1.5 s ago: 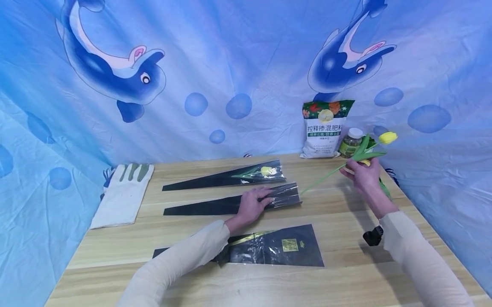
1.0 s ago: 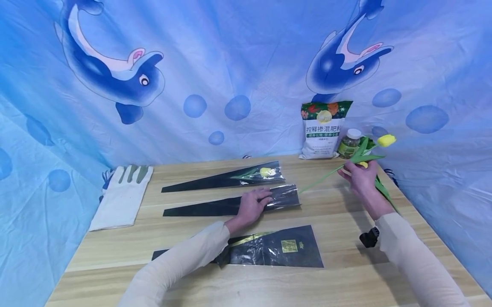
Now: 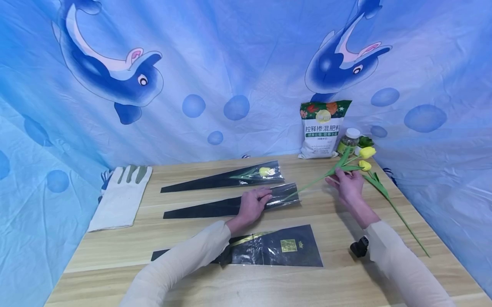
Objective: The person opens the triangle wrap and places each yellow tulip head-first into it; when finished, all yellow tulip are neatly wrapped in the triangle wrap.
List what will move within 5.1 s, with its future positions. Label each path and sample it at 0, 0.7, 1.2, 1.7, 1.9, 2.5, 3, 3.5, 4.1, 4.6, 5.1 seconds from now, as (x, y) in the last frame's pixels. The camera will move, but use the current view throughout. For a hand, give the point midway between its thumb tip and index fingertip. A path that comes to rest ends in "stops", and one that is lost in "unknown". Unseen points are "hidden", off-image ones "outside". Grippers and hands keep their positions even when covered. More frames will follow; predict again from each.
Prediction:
yellow tulip: (333, 171) (326, 175) (320, 180) (312, 185) (308, 186) (300, 189) (292, 191) (288, 193) (284, 195) (283, 196) (275, 198)
right hand: (337, 166) (334, 170) (328, 177) (323, 180) (320, 182) (313, 187) (304, 191) (301, 195) (310, 190) (317, 188) (310, 190)

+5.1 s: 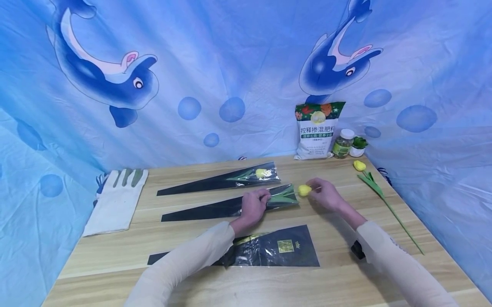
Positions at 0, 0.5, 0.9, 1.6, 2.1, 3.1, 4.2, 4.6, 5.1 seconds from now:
yellow tulip: (271, 199) (264, 200) (257, 202) (250, 203) stops
black and clear triangle wrap: (249, 250) (249, 250) (249, 250) (249, 250) (249, 250) (249, 250) (255, 242) stops
left hand: (267, 196) (267, 195) (268, 195) (269, 194) (269, 193) (276, 233) (283, 235) stops
right hand: (306, 190) (302, 190) (296, 189) (291, 185) (292, 184) (320, 190) (320, 207) (320, 213) (314, 220)

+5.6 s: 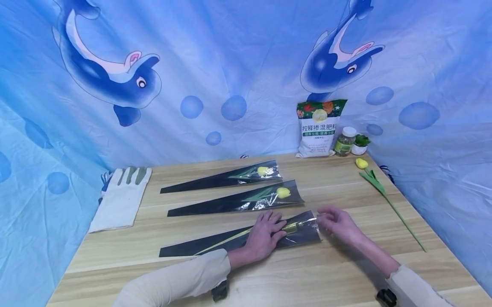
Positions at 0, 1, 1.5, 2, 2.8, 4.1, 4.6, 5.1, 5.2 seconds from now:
right hand: (315, 217) (312, 214) (311, 213) (312, 211) (360, 186) unknown

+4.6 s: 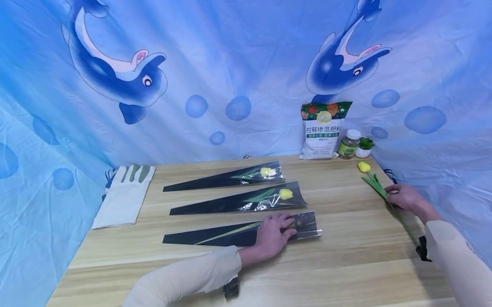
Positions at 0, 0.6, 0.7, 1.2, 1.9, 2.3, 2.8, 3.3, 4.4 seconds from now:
yellow tulip: hidden (382, 199) (379, 199) (372, 191) (369, 179) (368, 178) (367, 182) (364, 185) (352, 199)

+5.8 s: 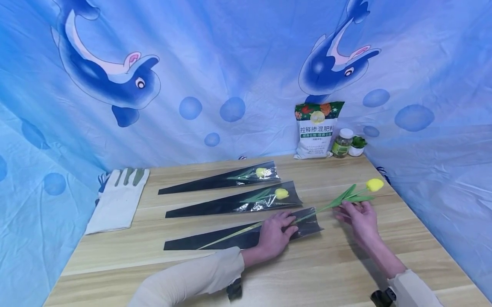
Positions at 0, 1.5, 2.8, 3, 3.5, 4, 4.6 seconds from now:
yellow tulip: (332, 205) (323, 211) (311, 217) (309, 218) (306, 220) (302, 221) (300, 224)
right hand: (343, 200) (336, 206) (331, 213) (330, 214) (329, 217) (325, 224) (345, 220)

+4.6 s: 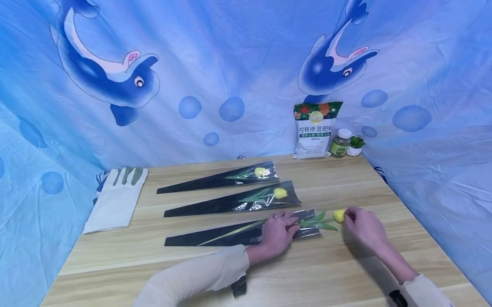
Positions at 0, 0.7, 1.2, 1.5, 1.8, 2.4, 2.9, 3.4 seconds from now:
yellow tulip: (298, 223) (292, 224) (284, 224) (280, 225) (279, 225) (273, 226) (268, 227) hidden
right hand: (343, 220) (336, 218) (328, 218) (326, 216) (327, 215) (323, 215) (321, 212) unknown

